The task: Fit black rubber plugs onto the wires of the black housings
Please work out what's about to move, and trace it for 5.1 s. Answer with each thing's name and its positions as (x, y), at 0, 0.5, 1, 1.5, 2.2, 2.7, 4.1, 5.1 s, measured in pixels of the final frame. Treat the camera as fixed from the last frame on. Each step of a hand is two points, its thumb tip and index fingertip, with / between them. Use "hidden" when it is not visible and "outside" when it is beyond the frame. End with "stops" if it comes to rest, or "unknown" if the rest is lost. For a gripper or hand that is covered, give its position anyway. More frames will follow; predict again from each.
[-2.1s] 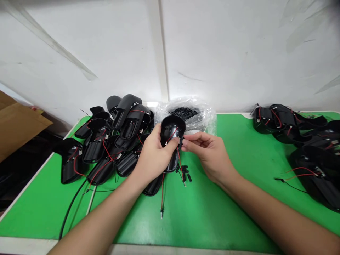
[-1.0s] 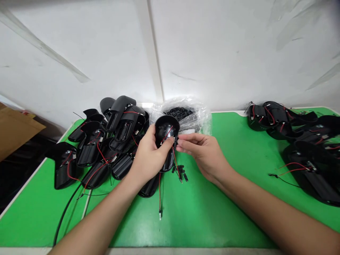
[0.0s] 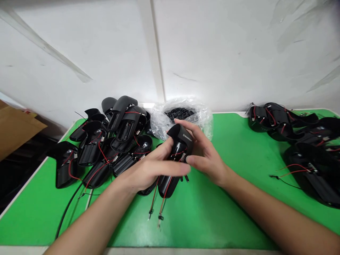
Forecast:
black plastic housing with red wires: (174, 159) (177, 156) (177, 157) (180, 157) (175, 159) (205, 175) (195, 170) (182, 163)
left hand: (190, 163)/(192, 143) (202, 174)/(196, 151) (202, 188)/(189, 162) (203, 188)/(187, 163) (194, 160)/(191, 147) (211, 182)/(214, 167) (211, 175)/(208, 151) (196, 160)/(185, 142)
right hand: (182, 159)/(176, 122) (182, 171)/(179, 129) (177, 174)/(177, 130) (174, 168)/(176, 132) (190, 148)/(179, 120) (217, 114)/(195, 120) (200, 126)/(196, 130) (194, 130)/(192, 140)

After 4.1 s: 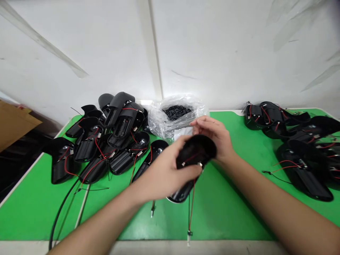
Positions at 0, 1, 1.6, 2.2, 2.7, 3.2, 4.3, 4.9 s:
black plastic housing with red wires: (190, 164) (177, 158) (114, 132) (87, 140) (77, 146) stops
black plastic housing with red wires: hidden hidden hidden hidden hidden hidden (309, 130) (261, 143)
left hand: (206, 169)/(204, 147) (192, 156)/(182, 138) (108, 104)/(127, 119) (97, 141)/(83, 122) (97, 144)/(72, 122) (192, 172)/(202, 160) (192, 163)/(199, 157) (191, 162)/(198, 157)
right hand: (196, 122)/(193, 127) (190, 127)/(188, 136) (191, 124)/(186, 132) (187, 129)/(184, 138) (194, 183)/(180, 173) (286, 155)/(302, 141) (328, 101)/outside unknown

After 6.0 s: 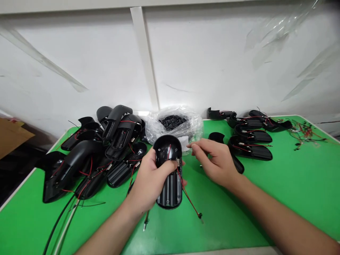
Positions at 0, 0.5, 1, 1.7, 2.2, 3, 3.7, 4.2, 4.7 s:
black plastic housing with red wires: (169, 171) (151, 158) (159, 163) (167, 167) (170, 168) (172, 170) (171, 168) (167, 167) (167, 168)
small black rubber plug: hidden (177, 180) (180, 160) (180, 160) (181, 162) (182, 163) (182, 163) (185, 168) (185, 170)
left hand: (180, 158)/(170, 155) (159, 145)/(154, 142) (171, 151)/(160, 149) (177, 155)/(168, 151) (178, 158)/(173, 147) (179, 161)/(175, 146) (177, 161)/(174, 146) (176, 159)/(170, 144) (175, 157)/(169, 141)
right hand: (193, 148)/(189, 153) (181, 185)/(182, 180) (181, 163)/(182, 163) (181, 163)/(178, 157) (184, 164)/(183, 153) (186, 168)/(190, 156) (185, 167)/(188, 156) (186, 175)/(180, 163) (186, 174)/(181, 165)

